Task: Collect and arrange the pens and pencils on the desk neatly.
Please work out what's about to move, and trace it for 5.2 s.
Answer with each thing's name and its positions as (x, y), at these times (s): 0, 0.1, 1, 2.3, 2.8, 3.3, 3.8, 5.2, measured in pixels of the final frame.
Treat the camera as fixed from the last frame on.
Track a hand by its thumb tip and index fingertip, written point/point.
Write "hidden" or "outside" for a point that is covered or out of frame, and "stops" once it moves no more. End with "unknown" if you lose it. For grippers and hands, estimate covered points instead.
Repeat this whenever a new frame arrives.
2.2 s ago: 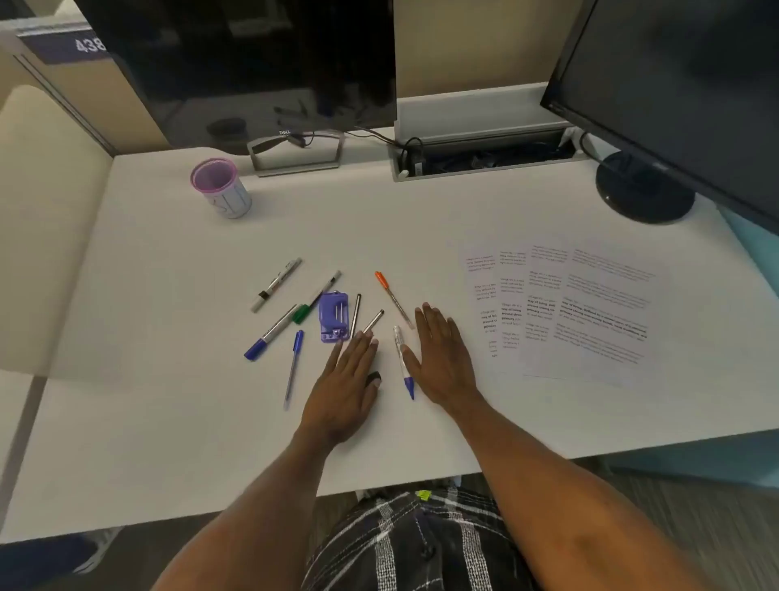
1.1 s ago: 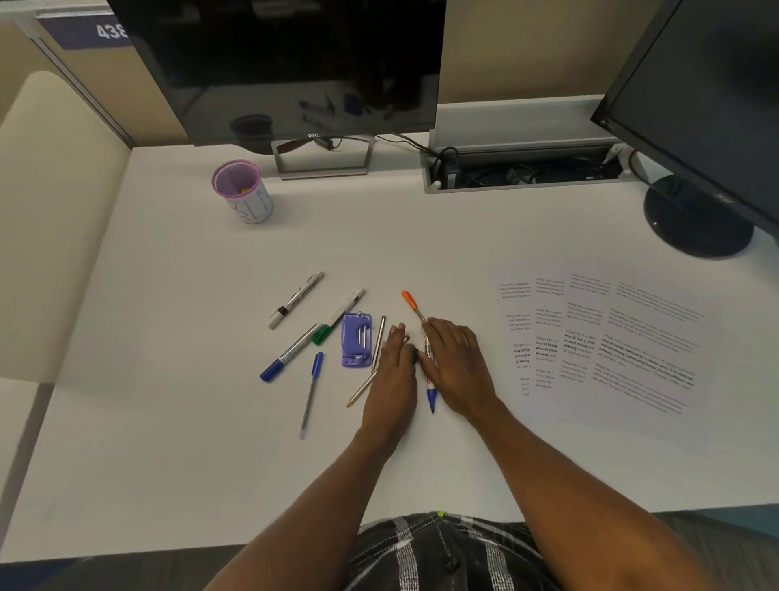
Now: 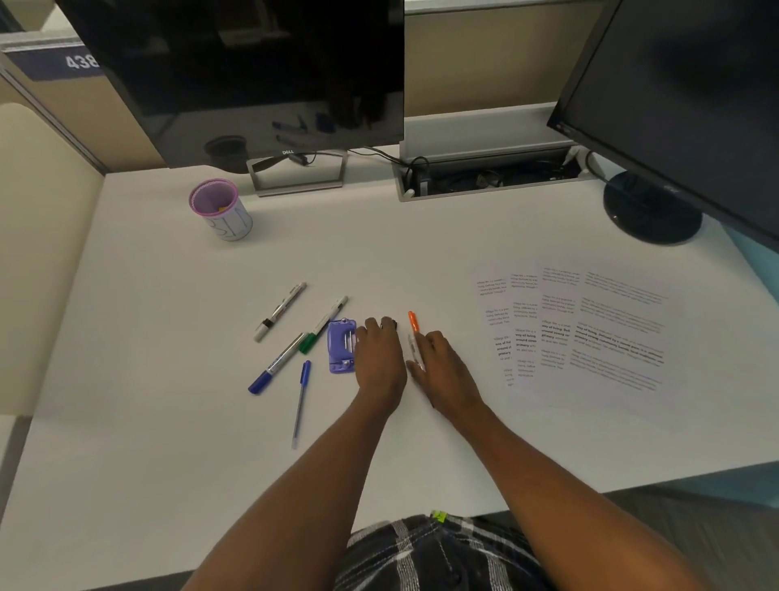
orange-capped pen: (415, 328) (414, 333) (419, 337) (386, 385) (332, 391) (286, 350) (249, 303) (223, 281)
white pen with blue tip: (415, 351) (414, 355) hidden hidden hidden hidden hidden (217, 310)
black-capped marker: (397, 330) (398, 328) (398, 346) (371, 400) (314, 401) (267, 357) (229, 303) (207, 292)
blue ballpoint pen: (301, 403) (301, 403) (301, 403) (301, 403) (293, 404) (253, 360) (216, 314) (195, 293)
green-capped pen: (324, 324) (324, 324) (324, 324) (288, 352) (283, 390) hidden hidden (187, 306)
blue-capped marker: (278, 363) (278, 363) hidden (276, 359) (278, 393) hidden hidden (180, 303)
white marker with black band: (280, 312) (280, 312) (292, 296) (279, 349) (274, 389) hidden hidden (172, 288)
striped pencil: (366, 387) (369, 386) (394, 374) hidden (310, 427) hidden hidden (203, 314)
left hand: (389, 353)/(388, 327) (393, 351)/(393, 331) (302, 334)/(300, 301) (286, 376)/(291, 348) (295, 417)/(283, 384) (250, 385)/(245, 354) (210, 328)/(206, 301) (173, 310)/(163, 297)
right hand: (407, 361)/(418, 334) (406, 365)/(416, 340) (393, 376)/(393, 341) (369, 436)/(365, 399) (315, 441)/(314, 402) (266, 392)/(266, 356) (222, 341)/(225, 305) (198, 337)/(218, 292)

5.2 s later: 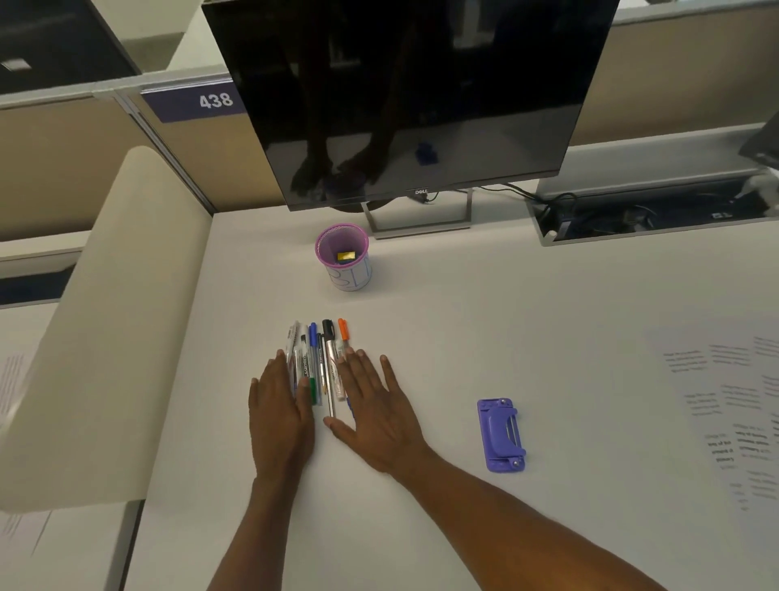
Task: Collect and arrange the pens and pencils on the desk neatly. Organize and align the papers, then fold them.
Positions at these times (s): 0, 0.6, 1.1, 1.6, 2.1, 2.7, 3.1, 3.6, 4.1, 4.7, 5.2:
blue-capped marker: (301, 366) (296, 364) (295, 383) stops
white marker with black band: (292, 347) (286, 353) (285, 369) (285, 369) (285, 369) hidden hidden hidden hidden hidden hidden
left hand: (301, 380)/(283, 358) (295, 378)/(281, 357) (297, 418)/(277, 392) (396, 486)/(375, 444) (579, 486)/(566, 442) outside/(778, 414) outside/(770, 380) (765, 411)/(757, 384) (765, 407)/(757, 385) (765, 406)/(755, 390) outside
right hand: (328, 413)/(346, 357) (322, 400)/(338, 349) (341, 444)/(349, 392) (462, 497)/(443, 464) (618, 483)/(601, 449) outside outside outside outside outside outside

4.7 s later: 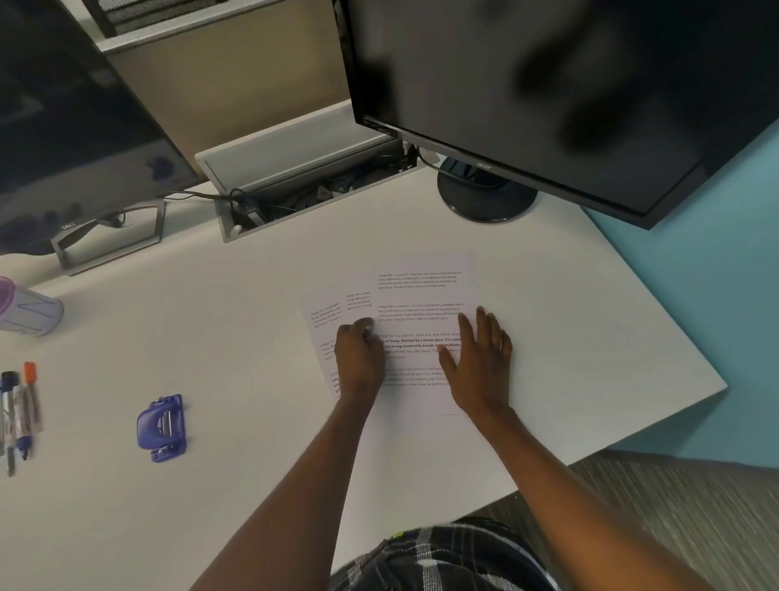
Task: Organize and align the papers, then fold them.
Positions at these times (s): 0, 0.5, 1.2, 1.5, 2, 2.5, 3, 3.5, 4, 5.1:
printed paper sheets: (424, 335) (425, 334) (425, 336) (423, 336) (426, 302) (427, 304) (419, 299) (325, 361) (323, 382) (311, 387)
printed paper sheet: (359, 307) (359, 307) (359, 307) (359, 307) (359, 307) (359, 307) (359, 307) (359, 307) (407, 347) (360, 309)
left hand: (369, 338)/(372, 326) (386, 325)/(386, 339) (394, 305)/(396, 320) (384, 316)/(383, 312) (368, 296)/(375, 292) (374, 307)/(383, 294) (370, 319)/(379, 309) (286, 366)/(291, 360) (286, 384)/(291, 378) (272, 376)/(287, 374)
right hand: (444, 347)/(466, 319) (442, 349)/(464, 319) (444, 349)/(464, 319) (445, 349)/(465, 316) (470, 305)/(465, 302) (470, 313)/(469, 305) (462, 315)/(460, 304) (429, 348)/(470, 328) (412, 360)/(454, 341) (354, 330)/(388, 292)

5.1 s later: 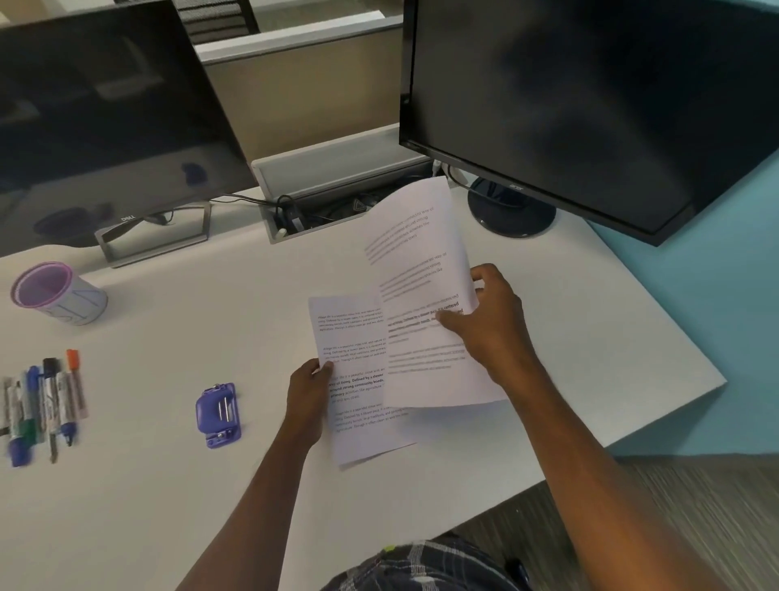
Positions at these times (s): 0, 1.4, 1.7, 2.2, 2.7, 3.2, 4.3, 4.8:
printed paper sheets: (363, 377) (361, 328) (358, 290) (362, 292) (340, 304) (352, 360) (381, 359) (392, 386)
printed paper sheet: (428, 299) (351, 325) (345, 291) (349, 294) (331, 304) (350, 357) (378, 357) (385, 417)
printed paper sheet: (413, 387) (413, 387) (413, 387) (413, 387) (413, 387) (436, 342) (438, 292) (392, 306)
left hand: (328, 365)/(342, 364) (312, 328)/(324, 318) (308, 303)/(315, 294) (314, 313)/(314, 295) (310, 322)/(312, 311) (324, 364)/(324, 357) (319, 367)/(329, 364) (338, 366)/(342, 356)
right hand: (436, 311)/(463, 280) (394, 322)/(395, 310) (396, 302)/(399, 287) (397, 301)/(400, 287) (423, 306)/(427, 299) (445, 347)/(484, 333) (448, 303)/(468, 276) (401, 292)/(424, 267)

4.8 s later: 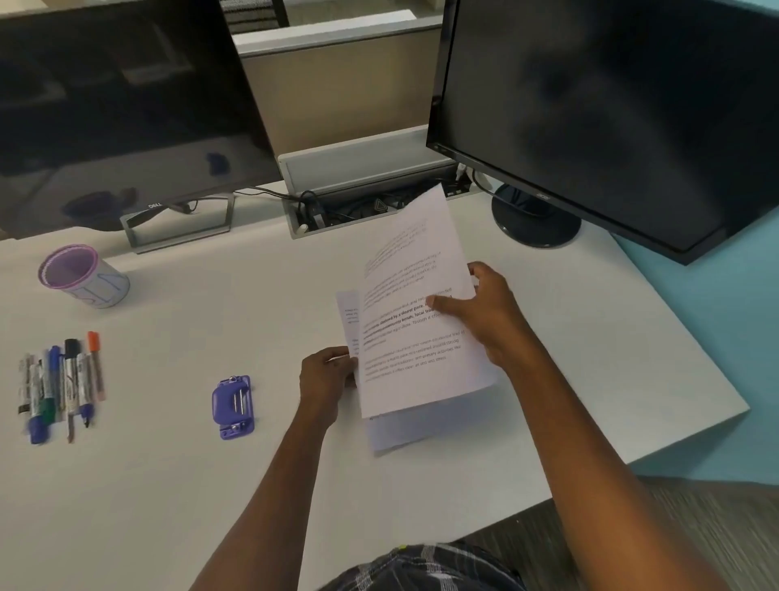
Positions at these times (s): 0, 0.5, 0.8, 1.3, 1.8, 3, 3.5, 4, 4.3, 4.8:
printed paper sheets: (408, 390) (409, 366) (404, 365) (413, 342) (420, 291) (370, 260) (433, 300) (428, 326) (425, 330) (426, 323)
printed paper sheet: (417, 311) (405, 360) (404, 359) (428, 345) (468, 305) (405, 265) (472, 315) (451, 330) (445, 328) (447, 315)
left hand: (354, 366)/(359, 356) (348, 365)/(358, 359) (355, 362)/(362, 359) (357, 342)/(362, 338) (376, 301)/(383, 293) (364, 300)/(349, 273) (340, 307)/(342, 285) (358, 330)/(363, 322) (363, 334)/(363, 322) (360, 327)/(362, 316)
right hand: (427, 297)/(450, 273) (427, 362)/(448, 340) (424, 364)/(447, 340) (447, 324)/(442, 315) (457, 304)/(457, 287) (447, 322)/(446, 295) (499, 311)/(502, 294) (487, 331)/(491, 320) (483, 338)/(487, 322) (483, 332)/(488, 318)

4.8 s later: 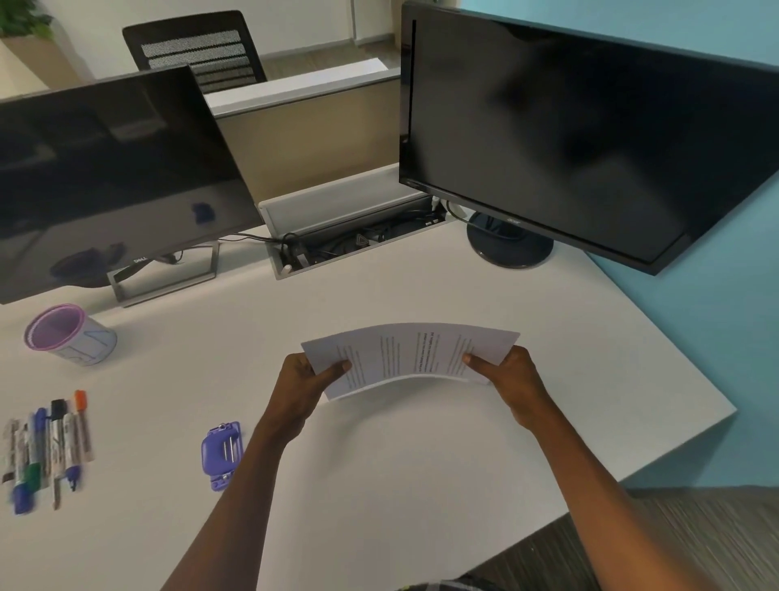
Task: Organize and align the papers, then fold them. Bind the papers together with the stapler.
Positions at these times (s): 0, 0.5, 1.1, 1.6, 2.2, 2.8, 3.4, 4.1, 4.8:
purple hole punch: (222, 455) (222, 455) (222, 455) (222, 455) (222, 455) (204, 462) (210, 460) stops
printed paper sheets: (409, 353) (385, 346) (350, 342) (313, 376) (323, 417) (300, 424) (288, 427) stops
printed paper sheet: (409, 353) (385, 346) (350, 342) (313, 376) (323, 417) (300, 424) (288, 427) stops
left hand: (345, 364)/(346, 352) (333, 335)/(330, 340) (264, 321)/(247, 289) (265, 399)/(271, 388) (200, 433)/(191, 430) (204, 452)/(205, 457) (207, 450)/(210, 450) (221, 446)/(205, 459) (219, 446)/(198, 469)
right hand: (465, 358)/(469, 343) (449, 334)/(479, 272) (402, 325)/(395, 318) (353, 369)/(353, 356) (350, 410)/(351, 400) (325, 417)/(326, 406) (312, 417)/(314, 406) (321, 415)/(323, 407) (321, 416)/(323, 407)

